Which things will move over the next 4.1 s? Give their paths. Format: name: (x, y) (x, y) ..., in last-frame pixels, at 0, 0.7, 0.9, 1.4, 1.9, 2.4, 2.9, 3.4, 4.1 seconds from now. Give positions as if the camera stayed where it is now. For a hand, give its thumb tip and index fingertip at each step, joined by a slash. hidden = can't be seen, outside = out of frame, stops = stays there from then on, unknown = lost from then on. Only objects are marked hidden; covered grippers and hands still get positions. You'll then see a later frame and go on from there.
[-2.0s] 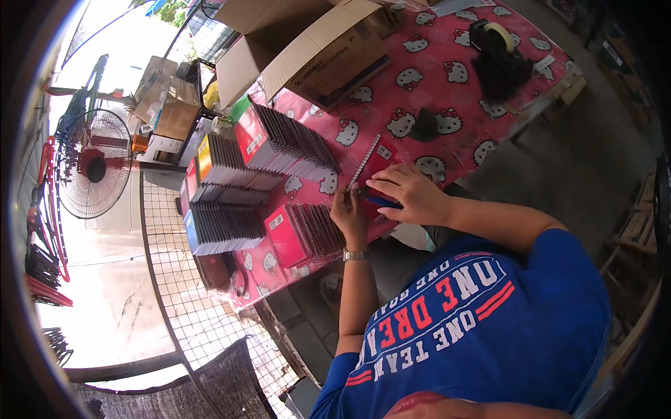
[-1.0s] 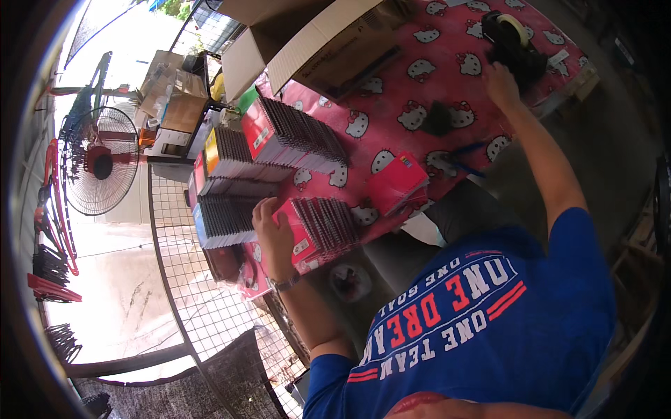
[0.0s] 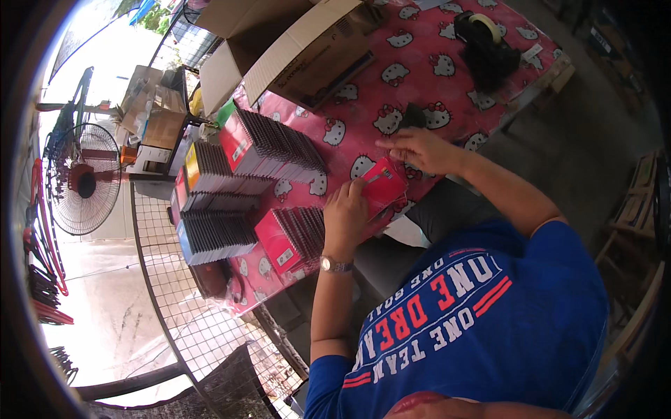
blue-handled pliers: (445, 156) (445, 156) (445, 156) (445, 156) (445, 156) (445, 156) (445, 156) (445, 156) (365, 204)
dark green block: (413, 117) (413, 117) (413, 117) (401, 130) (387, 165) (375, 171) (368, 169) (403, 127) (415, 127)
red spiral notebook: (379, 185) (383, 189) (385, 187) (386, 181) (382, 192) (378, 196) (375, 196) (374, 187) (369, 170)
left hand: (365, 199)/(365, 183) (368, 186)/(364, 178) (376, 183)/(370, 170) (381, 187)/(378, 177) (381, 194)/(369, 182) (361, 195)/(351, 186) (365, 193)/(354, 184) (360, 187)/(351, 181) (346, 197)/(342, 184)
right hand: (395, 157)/(381, 146) (391, 171)/(380, 167) (392, 177)/(378, 169) (398, 141)/(391, 123) (404, 178)/(378, 178) (389, 174)/(363, 176) (390, 177)/(368, 177) (412, 140)/(399, 120) (376, 208)/(361, 184)

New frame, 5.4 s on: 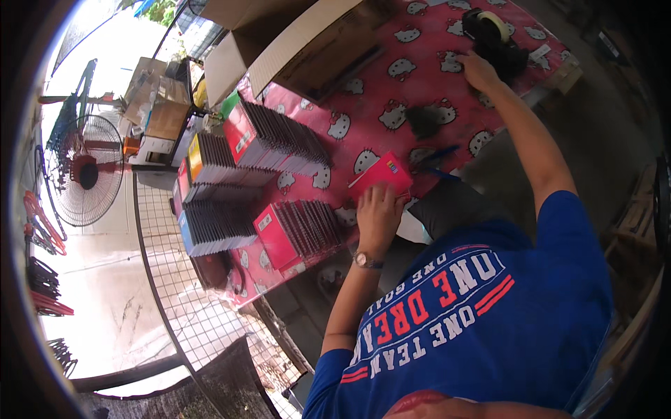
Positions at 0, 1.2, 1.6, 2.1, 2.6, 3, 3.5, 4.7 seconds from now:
blue-handled pliers: (432, 162) (432, 162) (432, 162) (432, 162) (432, 162) (432, 162) (432, 162) (365, 205)
dark green block: (423, 122) (423, 122) (423, 122) (418, 136) (391, 164) (383, 164) (361, 167) (418, 114)
left hand: (395, 197)/(389, 185) (377, 189)/(372, 180) (381, 188)/(375, 175) (377, 192)/(373, 181) (381, 192)/(369, 181) (380, 191)/(364, 179) (363, 192)/(354, 185) (353, 188)/(348, 183)
right hand: (464, 65)/(456, 54) (405, 174)/(398, 181) (391, 178)/(384, 164) (426, 139)/(412, 131) (404, 176)/(388, 174) (393, 177)/(378, 175) (375, 174)/(359, 177) (393, 206)/(377, 177)

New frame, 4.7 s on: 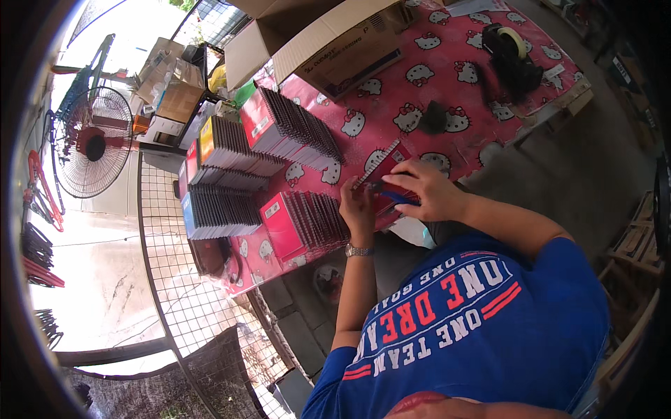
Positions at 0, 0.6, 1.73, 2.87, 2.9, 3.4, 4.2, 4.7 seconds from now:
blue-handled pliers: (390, 192) (385, 201) (435, 167) (465, 152) stops
dark green block: (433, 117) (433, 117) (433, 117) (433, 117) (433, 117) (433, 117) (433, 117) (402, 169)
red spiral notebook: (388, 171) (381, 166) (266, 227) (284, 226) stops
left hand: (362, 184)/(358, 179) (356, 192)/(352, 186) (242, 235)/(244, 225) (385, 184)/(387, 171) (384, 182)/(385, 169) (390, 185)/(387, 175) (393, 188)/(387, 175) (387, 192)/(381, 179)
right hand: (402, 205)/(389, 174) (395, 211)/(379, 187) (439, 176)/(429, 152) (471, 77)/(465, 68) (467, 77)/(461, 68) (411, 169)/(401, 163) (397, 187)/(386, 168) (411, 177)/(384, 171)

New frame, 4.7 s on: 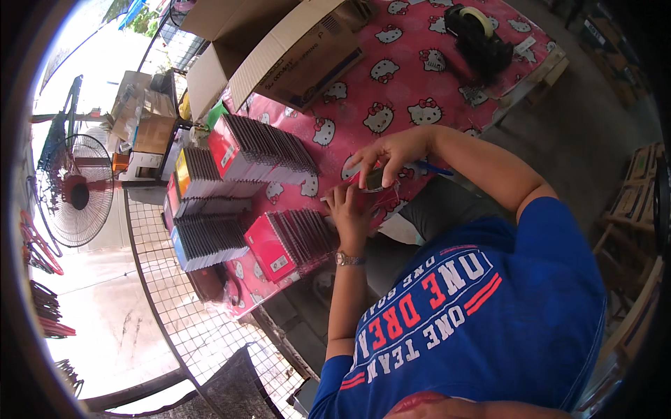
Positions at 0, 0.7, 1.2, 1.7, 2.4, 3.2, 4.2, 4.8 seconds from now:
blue-handled pliers: (430, 168) (430, 168) (426, 163) (423, 160) (366, 219) (431, 158) stops
dark green block: (373, 179) (360, 169) (349, 179) (404, 117) stops
red spiral notebook: (373, 196) (367, 195) (367, 194) (367, 179) (353, 175) (267, 247) stops
left hand: (367, 197)/(359, 185) (356, 200)/(342, 191) (351, 195)/(339, 188) (342, 189)/(338, 183) (337, 199)/(332, 191) (277, 249)/(269, 248) (358, 182)/(354, 174) (375, 183)/(368, 172)
right hand: (386, 183)/(358, 180) (376, 184)/(359, 180) (367, 181)/(340, 189) (429, 163)/(420, 133) (368, 214)/(355, 209) (450, 64)/(453, 61) (377, 167)/(365, 164) (383, 174)/(378, 165)

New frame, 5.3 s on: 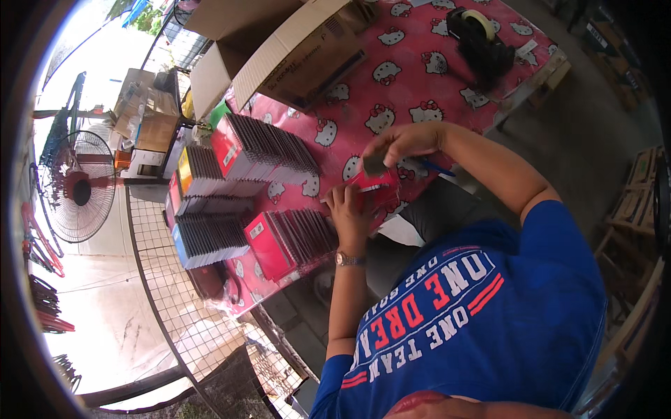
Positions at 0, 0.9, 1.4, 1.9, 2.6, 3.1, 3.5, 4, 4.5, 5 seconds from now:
blue-handled pliers: (432, 166) (432, 166) (432, 166) (425, 166) (346, 222) (432, 157) stops
dark green block: (374, 163) (360, 176) (367, 155) (409, 112) stops
red spiral notebook: (374, 191) (370, 195) (369, 192) (369, 182) (365, 176) (259, 249) (266, 245) stops
red spiral notebook: hidden hidden hidden hidden hidden (368, 191) (371, 185) (373, 185) stops
left hand: (370, 194)/(358, 184) (355, 197)/(344, 190) (352, 195)/(341, 190) (345, 190)/(340, 187) (341, 200)/(337, 191) (232, 243)/(228, 232) (375, 210)/(371, 197) (362, 197)/(362, 183) (382, 173)/(363, 178) (378, 176)/(364, 179)
right hand: (385, 173)/(365, 165) (375, 180)/(353, 181) (372, 173)/(361, 163) (433, 174)/(426, 147) (368, 215)/(357, 195) (433, 148)/(429, 136) (457, 74)/(458, 67) (444, 69)/(433, 55) (429, 74)/(423, 66) (433, 72)/(438, 60)

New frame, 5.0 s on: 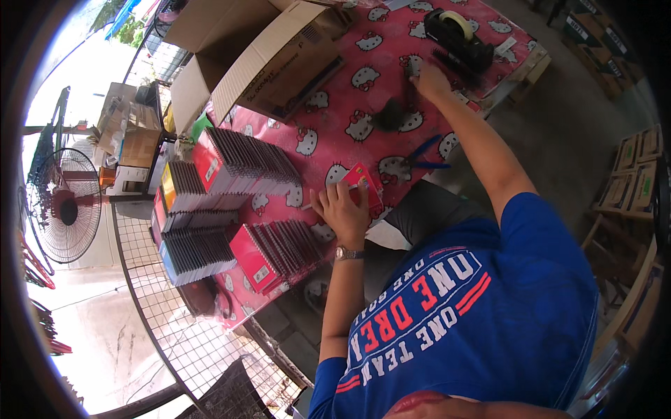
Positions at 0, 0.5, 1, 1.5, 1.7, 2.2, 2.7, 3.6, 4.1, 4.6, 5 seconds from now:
dark green block: (390, 115) (390, 115) (390, 115) (390, 115) (390, 115) (390, 115) (390, 115) (385, 124) (360, 170) (352, 180) (336, 180)
left hand: (361, 182)/(347, 185) (365, 181)/(348, 179) (358, 193)/(347, 179) (350, 192)/(347, 180) (349, 190)/(346, 180) unknown
right hand: (413, 73)/(418, 61) (401, 79)/(407, 69) (416, 67)/(418, 67) (370, 173)/(353, 172) (366, 170)/(353, 168) (368, 172)/(356, 172) (373, 173)/(360, 176) (386, 139)/(379, 121) (381, 181)/(364, 177) (356, 181)/(339, 180) (349, 184)/(333, 181)

